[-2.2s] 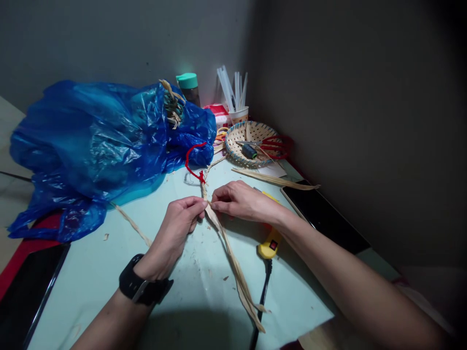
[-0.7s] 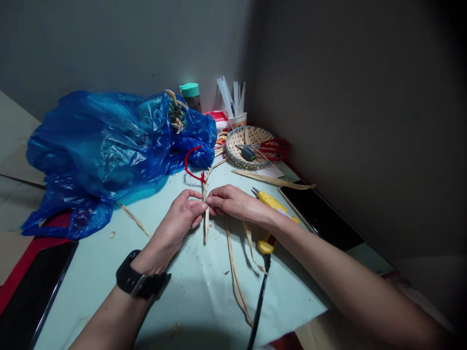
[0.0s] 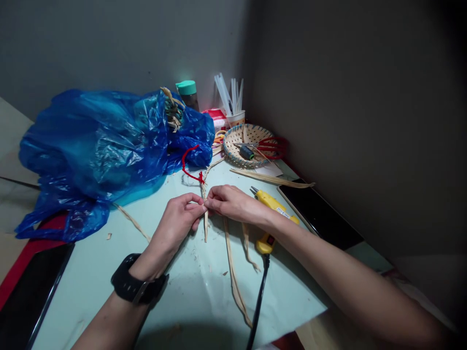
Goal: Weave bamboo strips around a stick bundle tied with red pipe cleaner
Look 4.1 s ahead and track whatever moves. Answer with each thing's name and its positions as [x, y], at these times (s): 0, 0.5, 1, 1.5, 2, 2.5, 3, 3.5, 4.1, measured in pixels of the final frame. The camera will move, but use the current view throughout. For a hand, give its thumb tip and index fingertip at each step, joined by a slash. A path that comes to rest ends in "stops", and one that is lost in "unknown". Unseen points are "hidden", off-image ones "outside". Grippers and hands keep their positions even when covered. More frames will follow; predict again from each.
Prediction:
long bamboo strip: [231, 264] [231, 265] [230, 261] [231, 261] [232, 265] [239, 265] [282, 230] [268, 253] [229, 213]
right hand: [207, 202]/[212, 210] [211, 204]/[211, 207] [207, 200]/[210, 200] [212, 201]/[214, 210] [210, 201]/[218, 213] [228, 202]/[231, 206] [215, 195]/[218, 203] [214, 209]/[217, 215] [232, 178]/[225, 165]

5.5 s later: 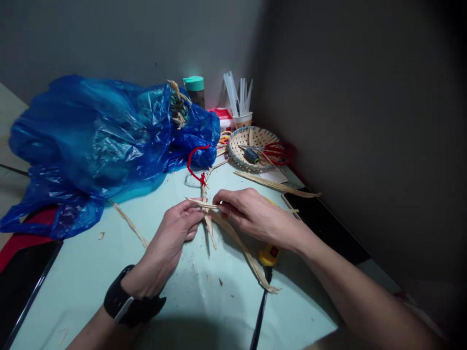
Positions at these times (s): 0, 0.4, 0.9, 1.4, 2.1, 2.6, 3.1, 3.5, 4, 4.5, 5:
long bamboo strip: [217, 207] [214, 205] [215, 204] [216, 205] [229, 244] [228, 249] [229, 254] [230, 254] [225, 267] [233, 269] [243, 258]
thin split bamboo strip: hidden hidden hidden hidden hidden hidden hidden hidden [238, 165] [257, 166] [273, 167]
left hand: [210, 212]/[208, 203] [209, 208]/[209, 205] [209, 207]/[208, 211] [212, 210]/[211, 213] [212, 209]/[210, 214] [212, 209]/[210, 217] [213, 213]/[213, 213] [212, 215]/[210, 217] [216, 218]/[212, 219] [215, 216]/[208, 222] [209, 209]/[210, 216]
right hand: [221, 209]/[220, 216] [217, 204]/[217, 210] [217, 203]/[217, 206] [222, 203]/[223, 210] [212, 208]/[212, 210] [208, 213]/[214, 212] [212, 217]/[212, 212] [215, 216]/[213, 215] [246, 181]/[246, 183] unknown

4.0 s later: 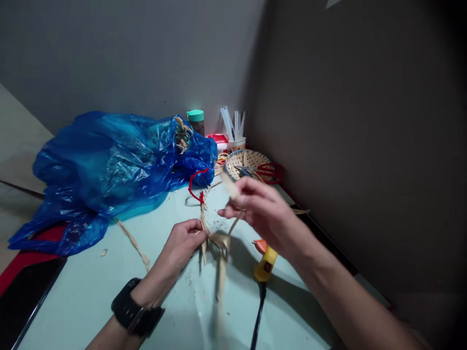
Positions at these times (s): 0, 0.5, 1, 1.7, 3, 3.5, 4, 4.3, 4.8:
long bamboo strip: [221, 282] [229, 283] [238, 273] [249, 297] [253, 295] [258, 312] [271, 301] [309, 314] [310, 312]
thin split bamboo strip: [231, 187] [247, 188] [261, 188] stops
left hand: [213, 234]/[210, 235] [213, 231]/[206, 237] [207, 225]/[208, 232] [206, 223]/[206, 220] [210, 226]/[206, 221] [210, 228]/[207, 228] [208, 224]/[205, 219] stops

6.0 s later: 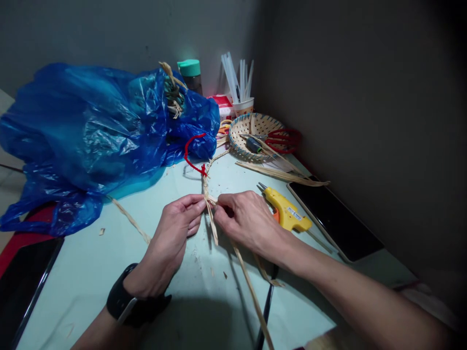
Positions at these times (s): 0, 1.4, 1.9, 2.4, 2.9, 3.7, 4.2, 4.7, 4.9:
long bamboo strip: [250, 287] [233, 302] [239, 282] [247, 281] [250, 279] [284, 269] [283, 277] [251, 279] [235, 280]
left hand: [211, 202]/[210, 201] [214, 206]/[212, 206] [213, 207]/[209, 200] [205, 206]/[202, 196] [212, 213]/[214, 217] [217, 200]/[216, 208] [217, 204]/[212, 216] [213, 208]/[216, 213] [214, 208]/[215, 209]
right hand: [221, 207]/[227, 220] [215, 229]/[212, 227] [211, 203]/[215, 210] [206, 201]/[216, 218] [210, 204]/[213, 220] [215, 212]/[208, 221] [222, 209]/[217, 205] [218, 226]/[215, 220] [214, 236]/[207, 224]

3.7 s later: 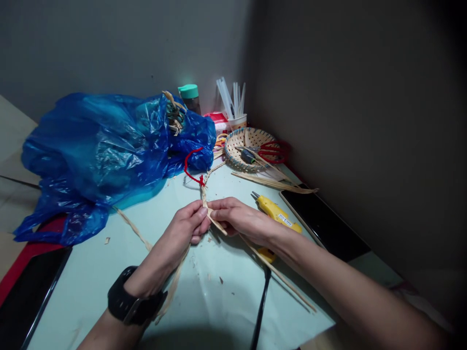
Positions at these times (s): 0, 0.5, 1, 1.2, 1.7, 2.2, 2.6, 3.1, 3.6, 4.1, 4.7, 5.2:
long bamboo strip: [274, 270] [274, 280] [244, 281] [229, 282] [200, 283] [216, 284] [204, 305] [221, 285] [237, 267] [232, 265] [231, 262] [221, 258]
left hand: [213, 208]/[212, 216] [213, 212]/[209, 223] [210, 215]/[212, 220] [211, 216]/[211, 216] [210, 215]/[209, 214] [206, 217]/[207, 222] [207, 227]/[209, 234] [221, 239]/[220, 237] [219, 213]/[219, 219] [215, 212]/[215, 217] stops
right hand: [211, 219]/[205, 227] [218, 216]/[214, 213] [214, 232]/[212, 227] [211, 242]/[204, 231] [206, 209]/[207, 222] [209, 215]/[213, 223] [214, 217]/[211, 225] [210, 216]/[212, 220] [214, 213]/[213, 220] [220, 215]/[228, 225] [216, 212]/[214, 217] [221, 212]/[217, 216]

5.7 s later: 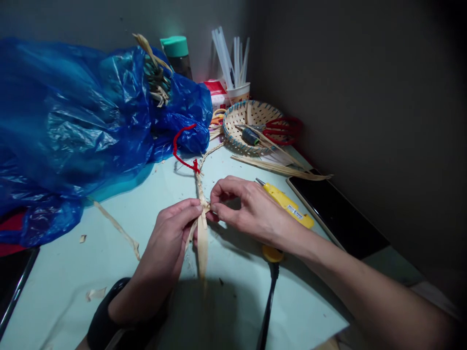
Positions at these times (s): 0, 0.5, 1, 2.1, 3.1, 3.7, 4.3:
long bamboo strip: [202, 253] [194, 262] [242, 283] [300, 261] [227, 272] [231, 264] [252, 248]
left hand: [204, 205]/[210, 212] [207, 201]/[207, 204] [208, 204]/[203, 206] [207, 203]/[213, 207] [209, 208]/[209, 201] [204, 199]/[199, 205] [201, 201]/[200, 199]
right hand: [217, 207]/[215, 210] [217, 208]/[217, 210] [219, 199]/[218, 192] [224, 168]/[231, 178] [195, 203]/[206, 206] [204, 207]/[203, 211] [210, 203]/[208, 209]

